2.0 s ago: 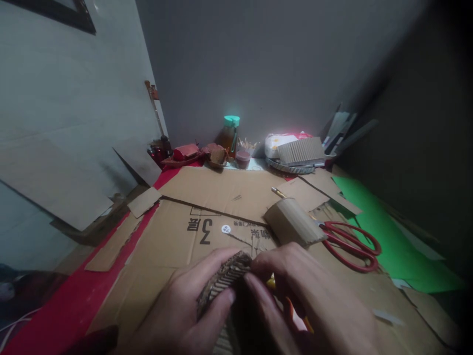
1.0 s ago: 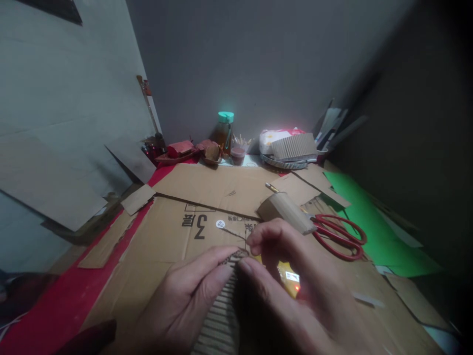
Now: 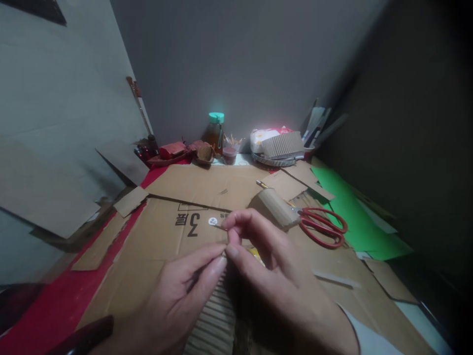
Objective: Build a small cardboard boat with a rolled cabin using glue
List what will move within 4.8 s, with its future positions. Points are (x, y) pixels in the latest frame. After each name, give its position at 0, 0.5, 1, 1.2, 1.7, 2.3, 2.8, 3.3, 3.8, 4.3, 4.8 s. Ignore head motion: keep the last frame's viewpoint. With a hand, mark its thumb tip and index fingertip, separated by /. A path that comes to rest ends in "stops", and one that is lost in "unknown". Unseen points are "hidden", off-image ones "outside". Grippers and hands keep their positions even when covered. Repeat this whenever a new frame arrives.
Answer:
corrugated cardboard boat hull: (214, 318) (211, 293) (204, 311) (202, 317) (209, 317) (199, 279) (181, 254) (187, 255) (202, 248) (205, 246) (199, 252)
left hand: (235, 249)/(241, 232) (217, 246)/(231, 241) (211, 250)/(222, 264) (210, 254)/(228, 263) (217, 228)/(240, 220) (210, 228)/(215, 210) (178, 210)/(192, 199) (185, 215)/(199, 211) (211, 250)/(203, 207) (222, 255)/(211, 217) (219, 253)/(209, 217)
right hand: (228, 245)/(225, 230) (237, 248)/(237, 262) (230, 249)/(231, 270) (228, 249)/(229, 271) (240, 227)/(243, 243) (252, 222)/(248, 218) (195, 337)/(182, 322) (198, 325)/(192, 317) (195, 309)/(189, 300) (187, 330)/(200, 308) (295, 206)/(289, 181)

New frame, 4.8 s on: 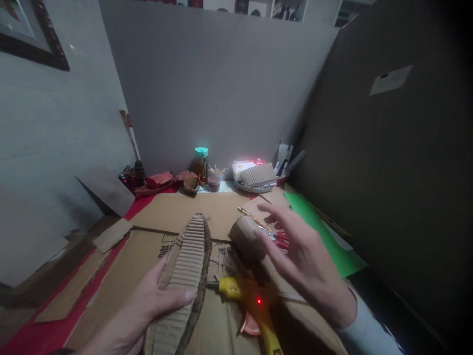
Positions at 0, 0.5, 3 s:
corrugated cardboard boat hull: (181, 284) (177, 285) (186, 231)
rolled cardboard cabin: (246, 238) (246, 237) (207, 272)
left hand: (199, 282)/(192, 248) (186, 271)/(184, 246) (178, 259)/(184, 230)
right hand: (259, 234)/(255, 213) (249, 244)/(252, 210) (216, 273)/(234, 221)

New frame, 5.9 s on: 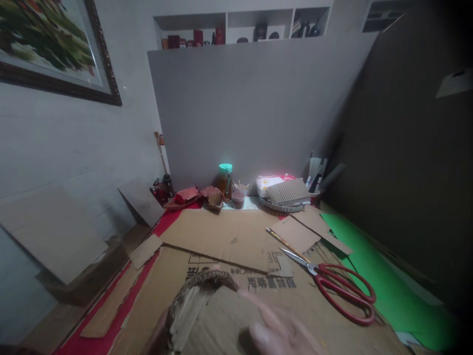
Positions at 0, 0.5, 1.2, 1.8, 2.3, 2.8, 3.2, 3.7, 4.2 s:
corrugated cardboard boat hull: hidden hidden (228, 263) outside outside outside outside outside (204, 321)
rolled cardboard cabin: hidden hidden (251, 341) (223, 318) (222, 339) outside outside (223, 350) (241, 297)

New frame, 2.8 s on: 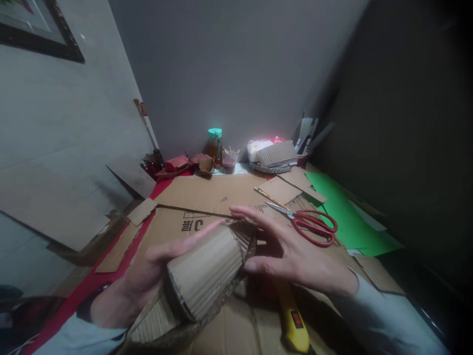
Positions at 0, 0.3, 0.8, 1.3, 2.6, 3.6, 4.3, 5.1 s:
corrugated cardboard boat hull: (188, 311) (183, 312) (184, 283) (193, 242) (190, 241) (197, 234) (182, 248) (159, 270)
rolled cardboard cabin: (206, 270) (210, 271) (211, 262) (224, 228) (216, 233) (223, 233) (207, 232) (191, 247)
left hand: (194, 243)/(225, 221) (202, 244)/(229, 231) (199, 218)/(230, 230) (172, 221)/(215, 221) (200, 257)/(215, 240) (213, 247)/(213, 225) unknown
right hand: (245, 266)/(232, 211) (244, 273)/(230, 218) (226, 277)/(205, 235) (233, 244)/(226, 207) (222, 251)/(217, 212) (231, 252)/(230, 204) (221, 258)/(206, 202) (218, 263)/(177, 223)

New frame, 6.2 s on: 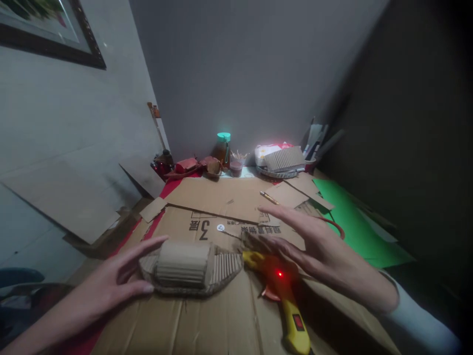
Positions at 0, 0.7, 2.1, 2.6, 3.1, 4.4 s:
corrugated cardboard boat hull: (196, 283) (201, 291) (199, 297) (200, 292) (204, 300) (205, 298)
rolled cardboard cabin: (184, 264) (186, 264) (193, 255) (194, 256) (195, 262) hidden
left hand: (157, 277)/(167, 240) (167, 226)/(174, 221) (194, 223)/(198, 227) (191, 221)/(195, 223) (189, 221)/(196, 227) (206, 281)/(218, 266)
right hand: (271, 237)/(259, 209) (261, 271)/(240, 265) (218, 266)/(207, 256) (221, 267)/(206, 254) (229, 273)/(203, 254) (212, 343)/(196, 312)

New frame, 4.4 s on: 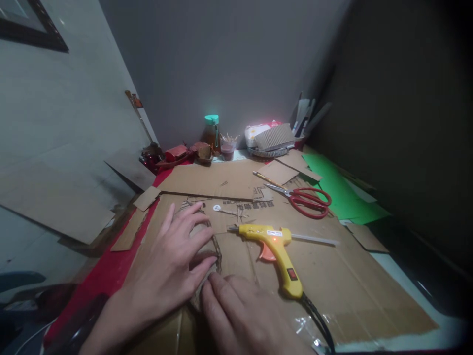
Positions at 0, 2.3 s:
corrugated cardboard boat hull: (207, 266) (158, 241)
left hand: (206, 253)/(217, 239) (154, 221)/(174, 224)

